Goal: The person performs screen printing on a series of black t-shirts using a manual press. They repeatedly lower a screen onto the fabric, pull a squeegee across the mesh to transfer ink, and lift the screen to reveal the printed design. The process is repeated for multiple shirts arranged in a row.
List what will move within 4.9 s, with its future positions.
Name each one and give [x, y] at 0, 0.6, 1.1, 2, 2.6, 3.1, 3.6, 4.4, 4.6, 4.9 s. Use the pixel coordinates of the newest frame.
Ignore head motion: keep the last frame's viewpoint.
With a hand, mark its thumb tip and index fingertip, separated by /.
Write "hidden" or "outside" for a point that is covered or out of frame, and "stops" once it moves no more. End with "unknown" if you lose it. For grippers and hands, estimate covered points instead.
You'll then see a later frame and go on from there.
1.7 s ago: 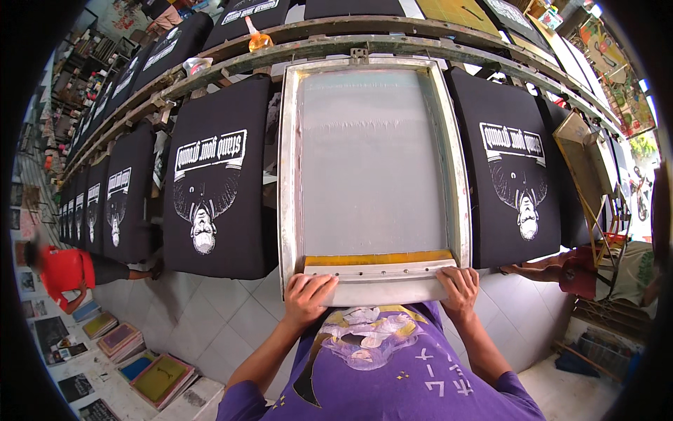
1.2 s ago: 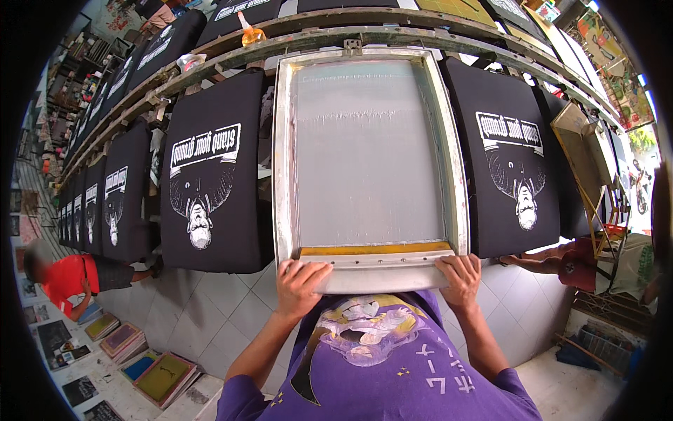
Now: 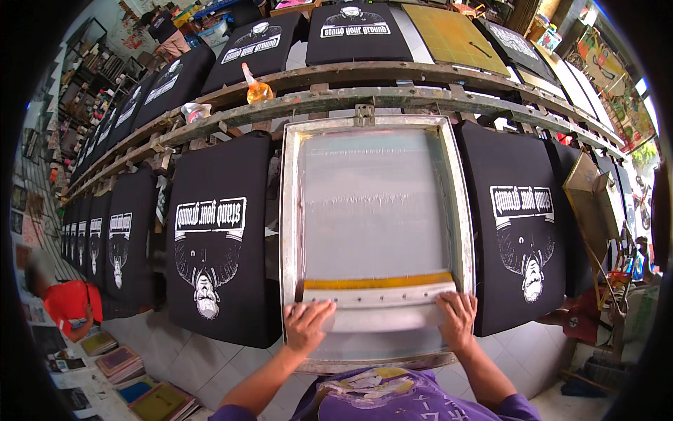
metal screen printing frame with grey ink: [375, 232] [375, 232] [375, 232] [381, 232] [389, 224] [406, 224] [442, 260] [450, 315] [430, 334] [415, 357]
metal squeegee with yellow blade: [380, 301] [376, 159] [379, 357] [381, 342] [383, 333] [397, 358] [402, 387] outside outside outside
left hand: [321, 312]/[332, 305] [318, 178]/[308, 154] [319, 372]/[332, 361] [292, 339]/[294, 337] [290, 305]/[283, 296] [303, 340]/[294, 320] [319, 363]/[306, 340] [332, 419]/[320, 400] outside outside
right hand: [444, 315]/[439, 299] [438, 168]/[434, 148] [444, 358]/[438, 347] [477, 304]/[478, 293] [487, 254]/[482, 275] [514, 277]/[497, 290] [533, 326]/[528, 311] [527, 387]/[525, 366] [513, 395]/[509, 376] [499, 409]/[490, 403]

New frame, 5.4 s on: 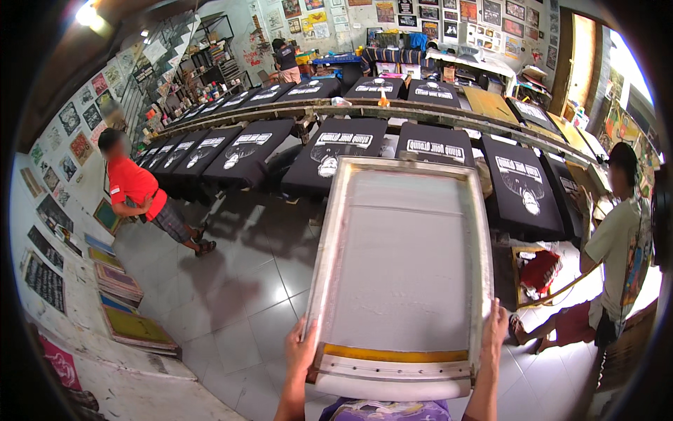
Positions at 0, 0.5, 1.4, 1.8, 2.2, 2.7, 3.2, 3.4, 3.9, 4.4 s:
metal screen printing frame with grey ink: [405, 268] [303, 331] [341, 329] [381, 309] [381, 300] [350, 268] [311, 235] [304, 227] [296, 188] [313, 160]
metal squeegee with yellow blade: [393, 372] outside [385, 418] [417, 402] [423, 396] [401, 358] [361, 324] [352, 314] [337, 262] [345, 221]
left hand: [312, 323]/[309, 317] [231, 394]/[227, 387] [259, 414]/[256, 406] [285, 404]/[275, 394] [291, 406]/[290, 401] [272, 371]/[274, 370] [243, 333]/[244, 334] [235, 326]/[237, 327] [233, 279]/[233, 287] [244, 229]/[246, 240]
right hand: [495, 300]/[488, 308] [405, 339]/[408, 331] [446, 319]/[440, 311] [483, 302]/[473, 298] [479, 293]/[470, 290] [440, 254]/[436, 256] [394, 218]/[397, 226] [384, 210]/[389, 219] [364, 172]/[370, 182] [372, 147]/[377, 163]

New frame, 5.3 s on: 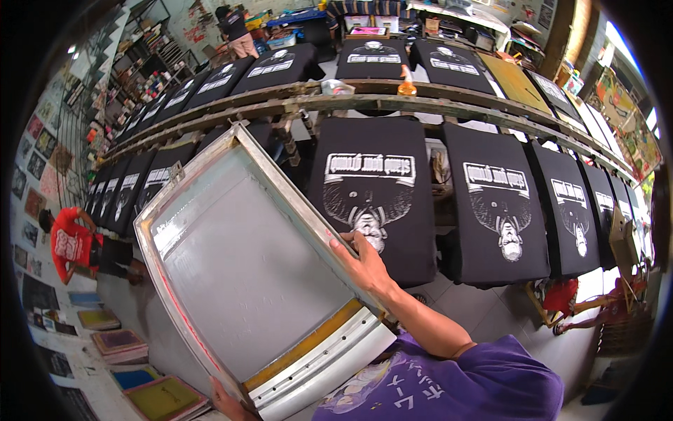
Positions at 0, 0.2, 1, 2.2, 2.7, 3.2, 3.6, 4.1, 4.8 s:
metal screen printing frame with grey ink: [242, 268] [216, 286] [186, 284] [177, 206] [183, 200] [209, 198] [241, 210] [291, 235] [349, 265]
metal squeegee with yellow blade: [321, 360] [294, 369] [252, 358] [194, 292] [179, 295] [184, 302] [201, 319] [242, 351] [280, 363]
left hand: [210, 379]/[213, 375] [197, 388]/[197, 383] [185, 381]/[186, 378] [146, 291]/[146, 286] [138, 269]/[140, 262] [143, 256]/[158, 252] [153, 276]/[174, 268] [180, 310]/[202, 299] [224, 298]/[236, 276]
right hand: [332, 243]/[345, 239] [294, 260]/[311, 255] [258, 236]/[269, 240] [263, 187]/[269, 200] [267, 225]/[277, 235] [291, 281]/[305, 282] [323, 322]/[325, 322] [382, 355]/[373, 352] [433, 389]/[439, 381]

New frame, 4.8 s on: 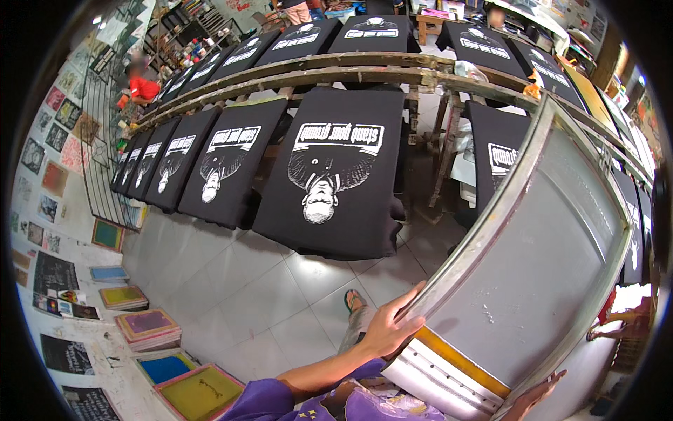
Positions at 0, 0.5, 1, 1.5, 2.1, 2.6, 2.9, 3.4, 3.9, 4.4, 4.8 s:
metal screen printing frame with grey ink: [536, 268] [509, 250] [500, 260] [508, 297] [539, 383] [549, 403] [557, 407] [593, 395] [610, 378] hidden hidden
metal squeegee with yellow blade: [448, 377] [421, 344] [404, 340] [402, 352] [434, 399] [462, 419] outside [528, 411] [555, 398] [571, 398] [584, 381]
left hand: [425, 318]/[420, 283] [397, 244]/[397, 221] [385, 216]/[392, 204] [415, 244]/[417, 225] [492, 362]/[489, 325] [522, 387]/[518, 355] [541, 383]/[537, 357] [583, 366]/[577, 346] [603, 351]/[595, 334] [617, 352]/[611, 336] [620, 339]/[613, 325]
right hand: [563, 376]/[554, 372] [549, 375]/[540, 368] [524, 396]/[523, 395] [504, 419]/[506, 417] outside outside outside unknown

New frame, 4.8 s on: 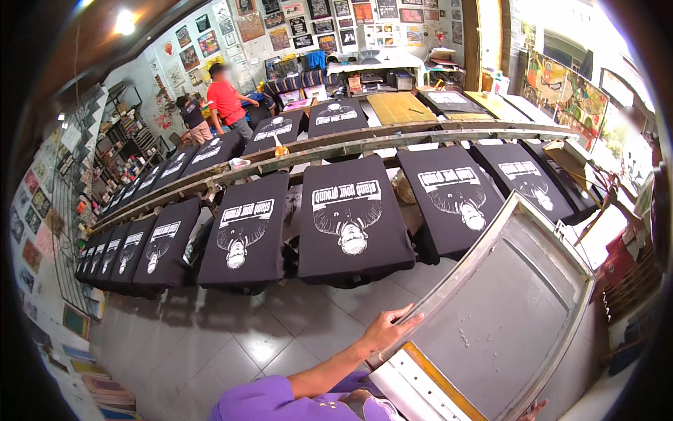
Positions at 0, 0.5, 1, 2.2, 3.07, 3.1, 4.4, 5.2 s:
metal screen printing frame with grey ink: [502, 319] [507, 243] [488, 212] [451, 190] stops
metal squeegee with yellow blade: [425, 387] [476, 321] [492, 278] [479, 238] stops
left hand: [415, 318]/[407, 306] [436, 258]/[427, 258] [434, 236]/[424, 236] [412, 229]/[403, 237] [406, 244]/[398, 245] [406, 244]/[397, 245] [396, 235]/[389, 245] [393, 237]/[386, 245]
right hand: [543, 382]/[547, 378] [570, 292]/[563, 294] [556, 234]/[544, 241] [504, 184]/[502, 199] [501, 197]/[501, 205] stops

